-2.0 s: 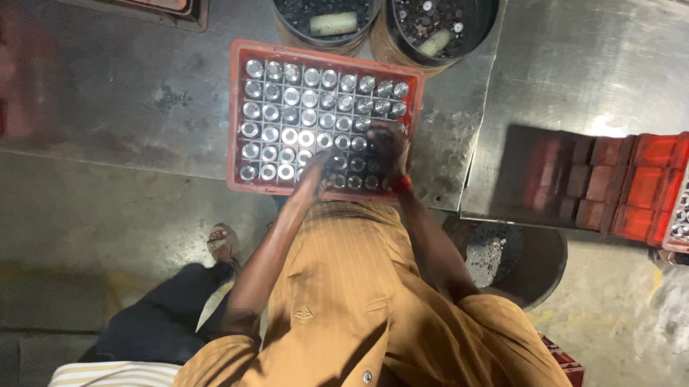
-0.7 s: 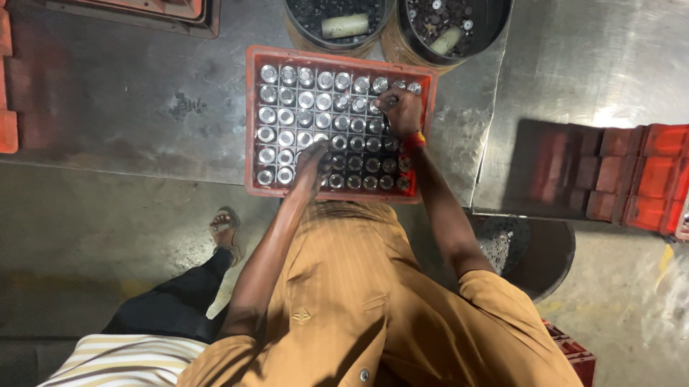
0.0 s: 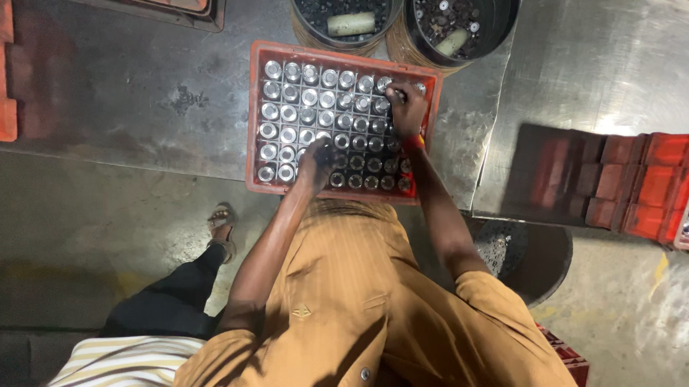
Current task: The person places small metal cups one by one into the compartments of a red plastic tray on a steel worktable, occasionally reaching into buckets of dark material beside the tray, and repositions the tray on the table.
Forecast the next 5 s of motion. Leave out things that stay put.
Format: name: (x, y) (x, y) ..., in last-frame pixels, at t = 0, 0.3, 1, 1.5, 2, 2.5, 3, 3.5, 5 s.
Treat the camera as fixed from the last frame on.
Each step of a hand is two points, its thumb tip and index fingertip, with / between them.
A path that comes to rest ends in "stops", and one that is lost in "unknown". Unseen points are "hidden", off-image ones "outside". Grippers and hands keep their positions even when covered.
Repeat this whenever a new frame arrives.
handful of small dark caps: (326, 157) (328, 154) (352, 159) (380, 165) (362, 170) (383, 174) (373, 181) (359, 169) (359, 159)
left hand: (322, 139)/(329, 144) (321, 137)/(336, 138) (352, 144)/(358, 144) (391, 163)/(394, 152) (359, 149)/(367, 162) (389, 164)/(394, 157) (383, 169)/(389, 173) (363, 156)/(369, 158) (359, 143)/(368, 140)
right hand: (387, 88)/(388, 85) (381, 75)/(386, 73) (395, 178)/(395, 166) (396, 173)/(393, 160) (411, 164)/(411, 160) (391, 177)/(390, 169) (396, 179)/(391, 172) (407, 181)/(408, 171) (402, 134)/(403, 130)

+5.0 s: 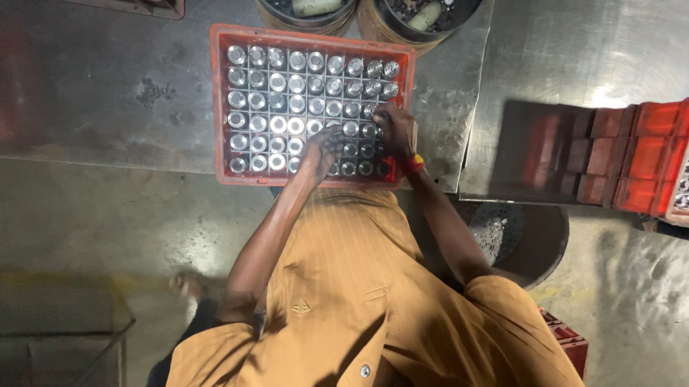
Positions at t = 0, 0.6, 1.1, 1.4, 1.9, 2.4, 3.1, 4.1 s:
handful of small dark caps: (334, 145) (336, 135) (321, 145) (287, 138) (252, 154) (247, 148) (334, 130) (318, 142)
left hand: (332, 128)/(342, 125) (345, 131)/(340, 115) (327, 136)/(328, 130) (294, 130)/(290, 125) (259, 146)/(255, 141) (256, 140)/(250, 134) (330, 108)/(346, 110) (310, 121)/(325, 123)
right hand: (376, 116)/(377, 112) (364, 129)/(355, 127) (370, 87)/(373, 83) (387, 46)/(389, 42) outside outside (330, 116)/(331, 111) (374, 57)/(377, 52)

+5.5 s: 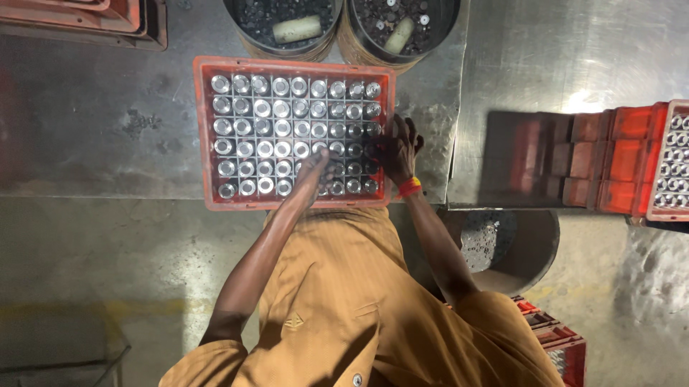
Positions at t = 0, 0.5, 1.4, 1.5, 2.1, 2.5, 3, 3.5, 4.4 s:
handful of small dark caps: (326, 168) (328, 172) (330, 166) (324, 170) (316, 172) (324, 169) (321, 165) (312, 165) (311, 163)
left hand: (326, 150)/(337, 160) (323, 153)/(333, 164) (331, 153)/(339, 151) (323, 149)/(336, 152) (306, 149)/(322, 157) (314, 143)/(334, 153) (317, 143)/(333, 148) (310, 141)/(319, 146) (303, 148)/(312, 148)
right hand: (370, 151)/(372, 137) (379, 144)/(380, 138) (351, 157)/(350, 146) (362, 143)/(365, 133) (381, 100)/(389, 92) (324, 171)/(323, 162) (324, 170)/(332, 158) (351, 140)/(353, 136) (388, 86)/(395, 91)

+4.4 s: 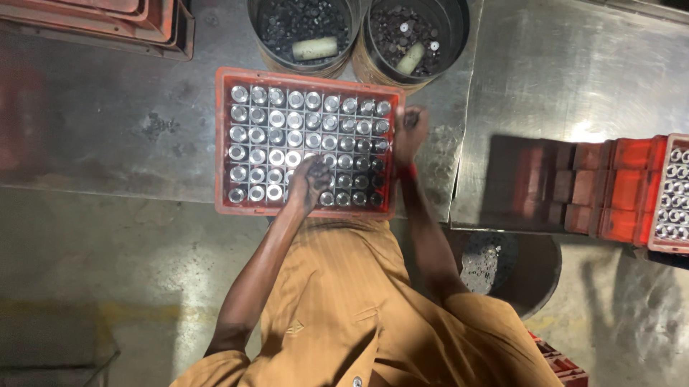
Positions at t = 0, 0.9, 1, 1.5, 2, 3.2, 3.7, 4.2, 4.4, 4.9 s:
pale cylindrical rod: (410, 59) (410, 59) (410, 59) (419, 38) (413, 139) (379, 196) (373, 198) (385, 199) (371, 185) (393, 180)
left hand: (313, 158)/(321, 159) (235, 124)/(219, 134) (233, 121)/(221, 134) (231, 120)/(214, 132) (231, 121)/(218, 133) (313, 187)/(297, 182) (230, 168)/(199, 162) stops
right hand: (399, 104)/(404, 109) outside (398, 20)/(436, 4) (412, 30)/(431, 4) (428, 139)/(401, 135) (374, 198)/(406, 174) (356, 205)/(361, 193) (370, 205)/(382, 197) (360, 192)/(362, 184) (392, 182)/(407, 172)

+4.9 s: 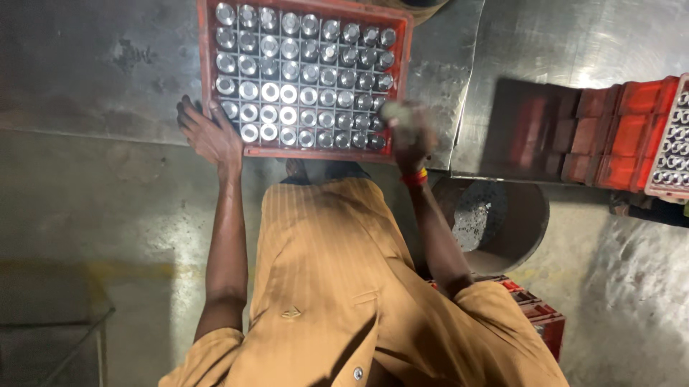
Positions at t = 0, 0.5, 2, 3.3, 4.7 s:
pale cylindrical rod: (401, 114) (408, 92) (396, 56) (403, 45) (368, 24)
right hand: (399, 118)/(417, 104) (404, 97)/(428, 80) (386, 57)/(401, 29) (399, 40)/(416, 17) (363, 34)/(384, 4)

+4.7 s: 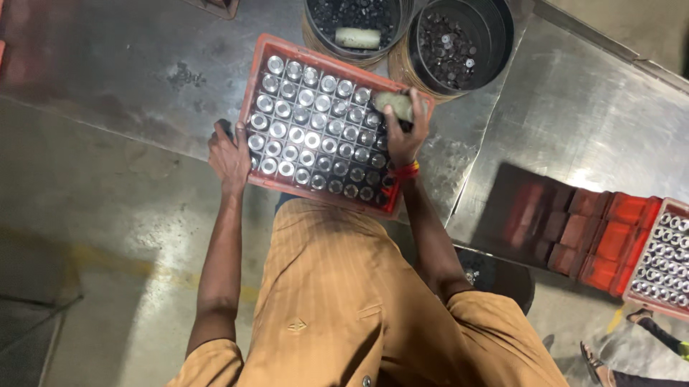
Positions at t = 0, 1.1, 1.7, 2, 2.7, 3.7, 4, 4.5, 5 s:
pale cylindrical rod: (395, 105) (377, 111) (380, 151) (367, 152) (365, 177) (339, 165) (337, 170) (311, 165) (318, 147)
left hand: (241, 124)/(224, 125) (263, 97)/(247, 101) (263, 96)/(253, 106) (262, 95)/(251, 104) (261, 98)/(252, 104) (261, 97)/(252, 105) (262, 95)/(252, 104) stops
right hand: (389, 110)/(412, 92) (370, 112)/(391, 97) (377, 153)/(401, 142) (359, 153)/(379, 141) (354, 181)/(366, 167) (337, 173)/(352, 163) (337, 177)/(350, 169) (308, 172)/(315, 162) (307, 155)/(313, 141)

